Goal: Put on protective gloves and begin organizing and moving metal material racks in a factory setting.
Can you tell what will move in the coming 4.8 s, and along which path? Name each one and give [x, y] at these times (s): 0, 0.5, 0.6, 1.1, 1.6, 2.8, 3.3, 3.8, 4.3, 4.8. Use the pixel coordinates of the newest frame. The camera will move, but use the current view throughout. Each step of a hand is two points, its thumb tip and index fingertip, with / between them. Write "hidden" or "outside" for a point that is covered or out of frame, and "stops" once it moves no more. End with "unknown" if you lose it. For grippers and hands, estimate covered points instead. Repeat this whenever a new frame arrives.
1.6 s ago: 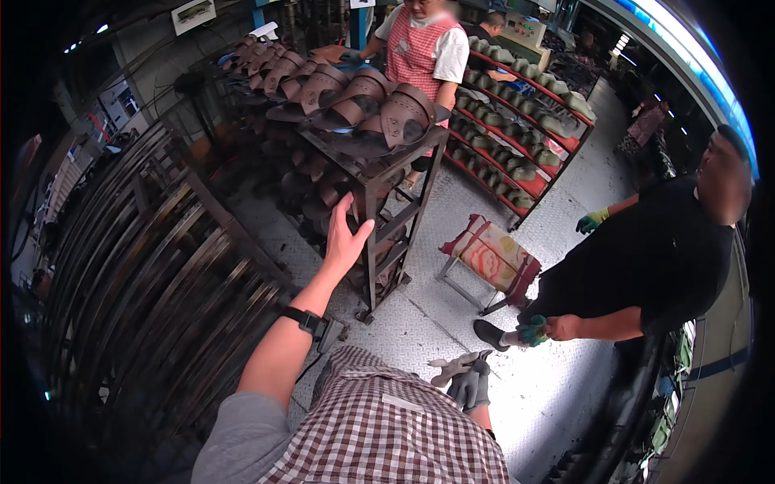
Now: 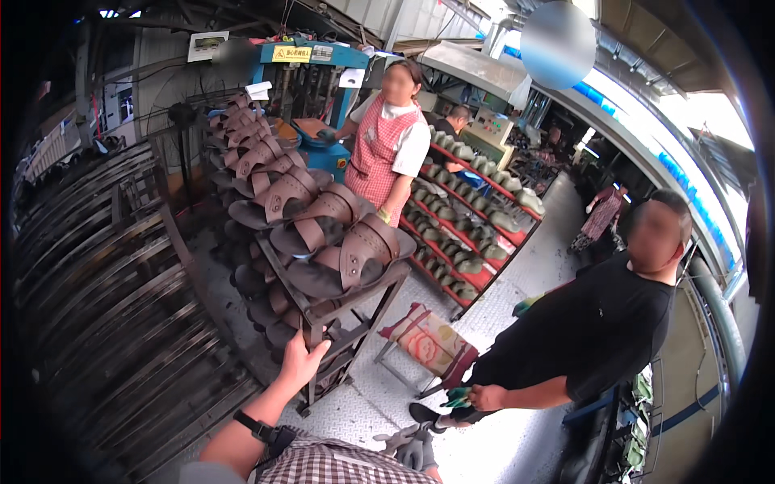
metal rack of brown sandals: [303, 260] [299, 248] [299, 247] [296, 249] stops
loose grey work glove: [397, 439] [384, 437] stops
left hand: [327, 343]/[320, 330] [336, 349]/[339, 346] stops
right hand: [421, 430]/[408, 426] [411, 429]/[394, 424] [410, 429]/[393, 424] [405, 430]/[386, 425] [401, 427]/[379, 423] [403, 429]/[375, 429] [400, 427]/[378, 428] [521, 406]/[515, 398] [552, 374]/[545, 372] [493, 441]/[493, 432]

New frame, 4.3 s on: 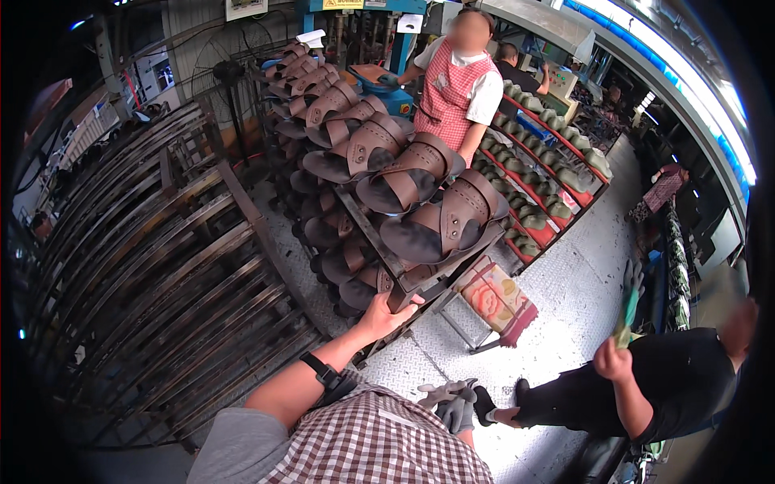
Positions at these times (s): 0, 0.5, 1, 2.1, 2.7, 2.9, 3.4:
right hand: [607, 348]/[601, 345] [541, 408]/[544, 399] [468, 389]/[457, 387] [463, 384]/[463, 392] [458, 385]/[450, 387] [459, 384]/[446, 384] [463, 384]/[454, 385]

